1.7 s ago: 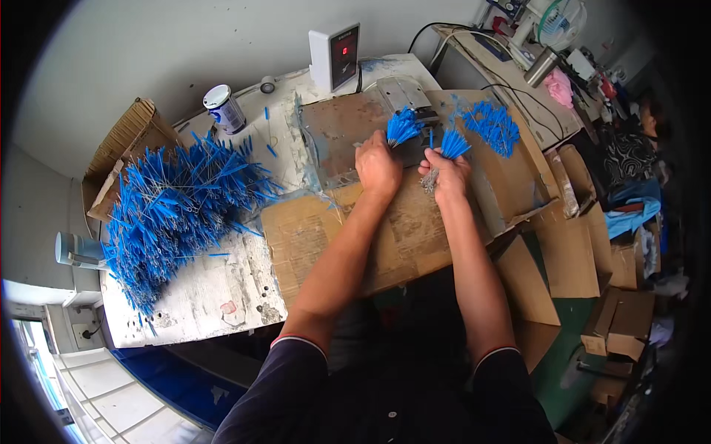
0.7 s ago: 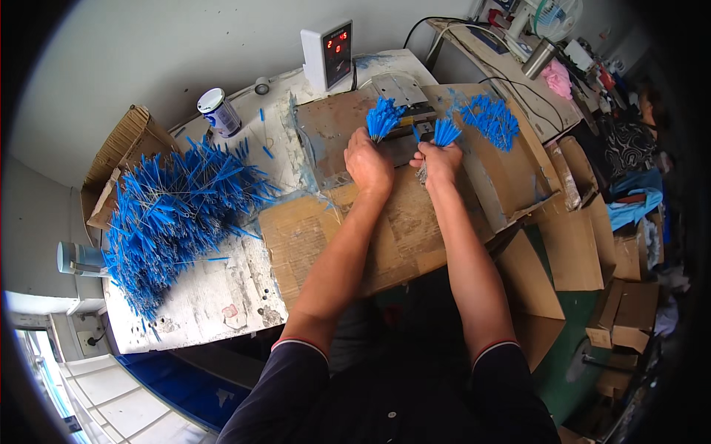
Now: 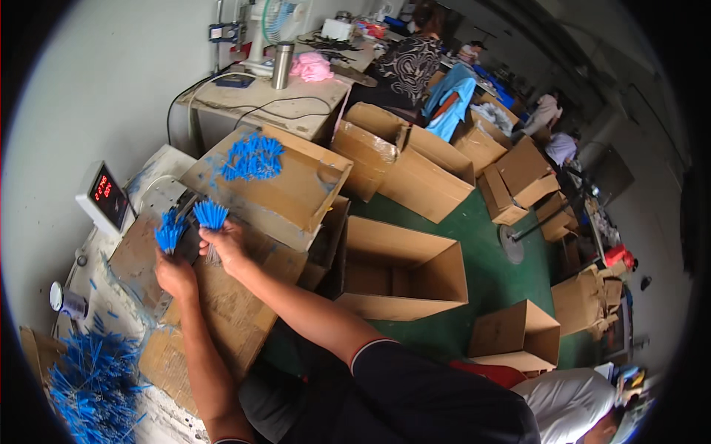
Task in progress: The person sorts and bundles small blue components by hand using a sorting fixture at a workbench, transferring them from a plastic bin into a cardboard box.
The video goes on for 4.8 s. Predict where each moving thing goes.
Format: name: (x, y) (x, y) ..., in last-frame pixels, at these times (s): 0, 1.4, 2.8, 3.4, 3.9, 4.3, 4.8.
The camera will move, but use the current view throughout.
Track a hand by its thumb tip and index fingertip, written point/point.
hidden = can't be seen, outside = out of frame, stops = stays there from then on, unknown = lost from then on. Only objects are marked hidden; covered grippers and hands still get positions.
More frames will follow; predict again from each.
bundle of blue-tipped metal pins: (169, 235) (160, 231) (166, 238) (132, 258) (123, 265) (128, 258) (120, 250)
smaller bundle of blue-tipped metal pins: (211, 222) (198, 230) (220, 231) (210, 229) (205, 230) (200, 230) (208, 230)
left hand: (173, 252)/(164, 247) (180, 235)/(184, 237) (179, 234)/(184, 234) (148, 248)/(158, 254) (141, 254)/(140, 247) (144, 251)/(146, 251) (136, 241)/(141, 244)
right hand: (200, 229)/(203, 226) (193, 236)/(196, 243) (216, 237)/(218, 230) (214, 236)/(221, 232) (210, 241)/(214, 233) (207, 241)/(212, 233) (214, 244)/(216, 235)

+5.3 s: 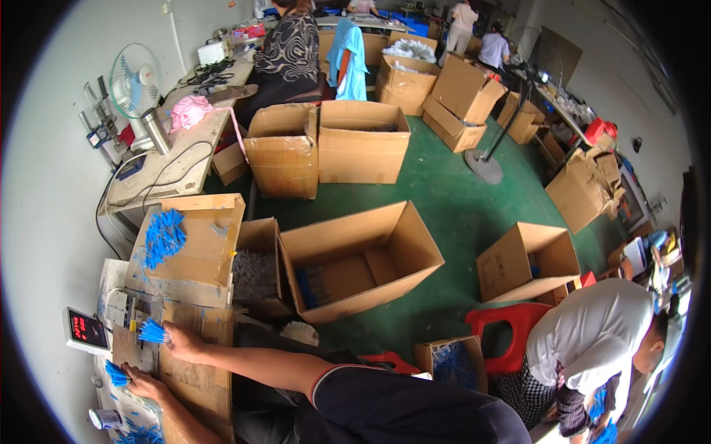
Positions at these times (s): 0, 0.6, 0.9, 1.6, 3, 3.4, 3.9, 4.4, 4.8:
bundle of blue-tipped metal pins: (118, 375) (127, 368) (128, 365) (139, 338) (135, 341) (134, 342) (139, 335) (142, 335) (134, 343)
smaller bundle of blue-tipped metal pins: (154, 333) (160, 303) (154, 301) (151, 309) (156, 311) (154, 309) (157, 312) (157, 312) (154, 308)
left hand: (123, 365)/(125, 362) (130, 360)/(131, 358) (130, 359)/(133, 357) (147, 352)/(140, 350) (145, 351)/(140, 352) (144, 352)/(138, 353) (147, 351)/(140, 347) (147, 350)/(141, 348) (141, 354)/(140, 356)
right hand: (168, 340)/(166, 334) (161, 323)/(163, 318) (156, 319)/(158, 316) stops

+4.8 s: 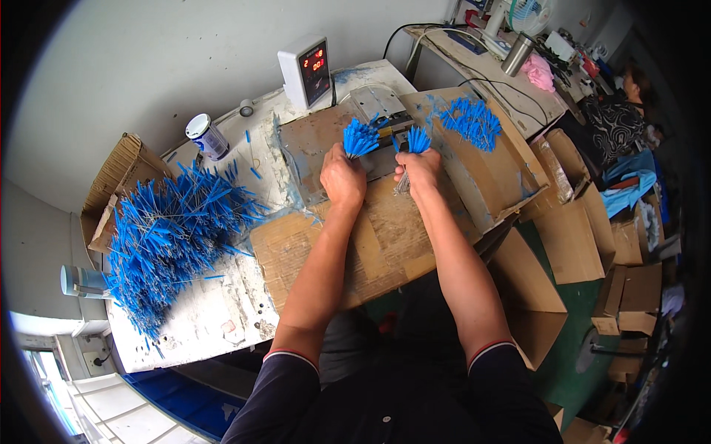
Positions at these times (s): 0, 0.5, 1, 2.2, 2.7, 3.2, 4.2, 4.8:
bundle of blue-tipped metal pins: (359, 140) (376, 147) (381, 149) (344, 142) (304, 141) (304, 141) (358, 139) (379, 146)
smaller bundle of blue-tipped metal pins: (416, 148) (418, 155) (417, 158) (385, 163) (399, 161) (397, 159) (421, 150) (418, 158)
left hand: (351, 153)/(346, 152) (364, 164)/(359, 151) (366, 161)/(362, 152) (357, 148)/(356, 154) (323, 145)/(327, 141) (326, 143)/(329, 144) (355, 156)/(352, 145) (364, 166)/(364, 149)
right hand: (397, 153)/(403, 153) (404, 156)/(407, 156) (406, 161)/(410, 159) (376, 172)/(379, 171) (391, 161)/(394, 157) (384, 163)/(391, 161) (404, 151)/(409, 151) (406, 159)/(409, 158)

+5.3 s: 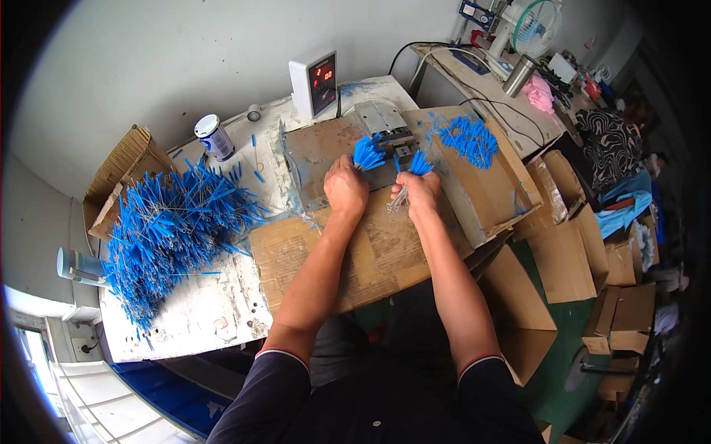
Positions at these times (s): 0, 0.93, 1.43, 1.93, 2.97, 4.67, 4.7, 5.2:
smaller bundle of blue-tipped metal pins: (417, 171) (415, 172) (416, 177) (414, 165) (403, 165) (421, 163) (421, 163) (417, 167)

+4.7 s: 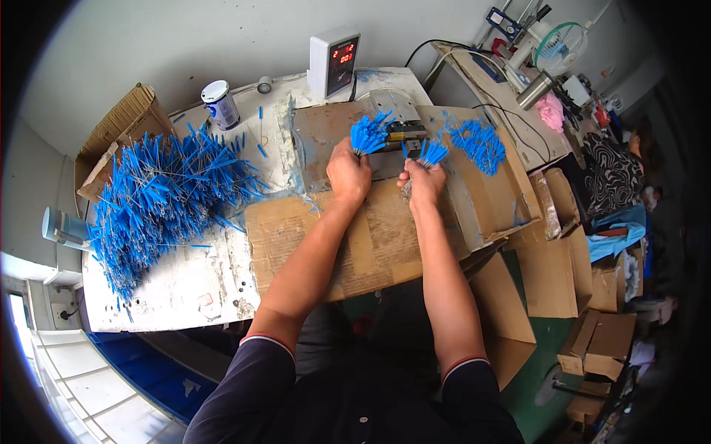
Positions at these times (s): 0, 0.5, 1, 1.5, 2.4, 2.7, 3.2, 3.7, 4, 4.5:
bundle of blue-tipped metal pins: (368, 135) (384, 145) (385, 148) (373, 140) (382, 150) (378, 147) (353, 130) (366, 138) (374, 142) (377, 143)
smaller bundle of blue-tipped metal pins: (429, 159) (424, 163) (425, 166) (424, 158) (418, 163) (415, 169) (421, 182) (436, 160) (436, 156) (425, 153)
left hand: (362, 151)/(357, 144) (369, 162)/(366, 150) (370, 160)/(367, 150) (364, 154)/(357, 150) (374, 164)/(370, 150) (380, 161)/(372, 156) (369, 145)/(370, 142) (378, 154)/(382, 153) (384, 160)/(387, 161) (384, 161)/(385, 165)
right hand: (407, 159)/(413, 162) (411, 162)/(415, 162) (409, 166)/(416, 165) (403, 157)/(411, 158) (400, 156)/(400, 155) (397, 163)/(394, 163) (412, 172)/(412, 169) (420, 149)/(418, 145) (417, 149)/(416, 146) (414, 144)/(411, 148)

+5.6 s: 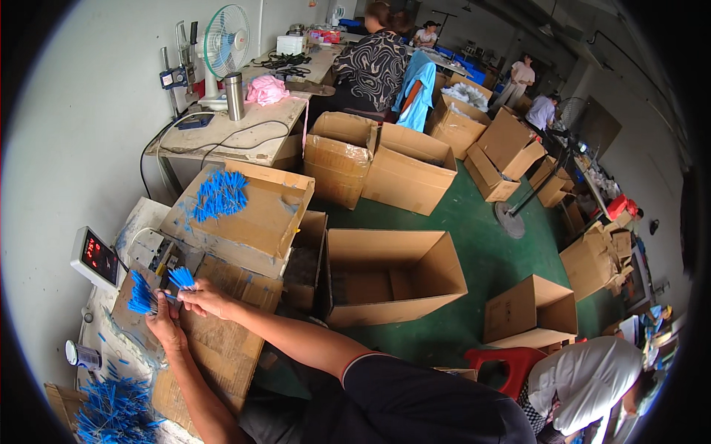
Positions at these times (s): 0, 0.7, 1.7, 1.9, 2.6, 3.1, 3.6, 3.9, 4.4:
bundle of blue-tipped metal pins: (142, 297) (141, 302) (185, 296) (183, 296) (174, 283) (152, 294) (143, 303) (144, 303) (157, 284)
smaller bundle of blue-tipped metal pins: (183, 281) (203, 272) (182, 271) (184, 262) (200, 263) (203, 268) (194, 264) stops
left hand: (159, 294)/(161, 291) (144, 299)/(158, 295) (204, 306)/(204, 301) (200, 303)/(202, 302) (189, 286)/(192, 290) (167, 287)/(170, 285) (154, 295)/(157, 294) (154, 296)/(155, 295) (168, 299)/(158, 297)
right hand: (179, 292)/(182, 301) (193, 284)/(193, 280) (178, 287)/(170, 280) (177, 281)/(169, 271) (186, 275)/(186, 270) (195, 277)/(199, 279) (188, 269)/(198, 274) stops

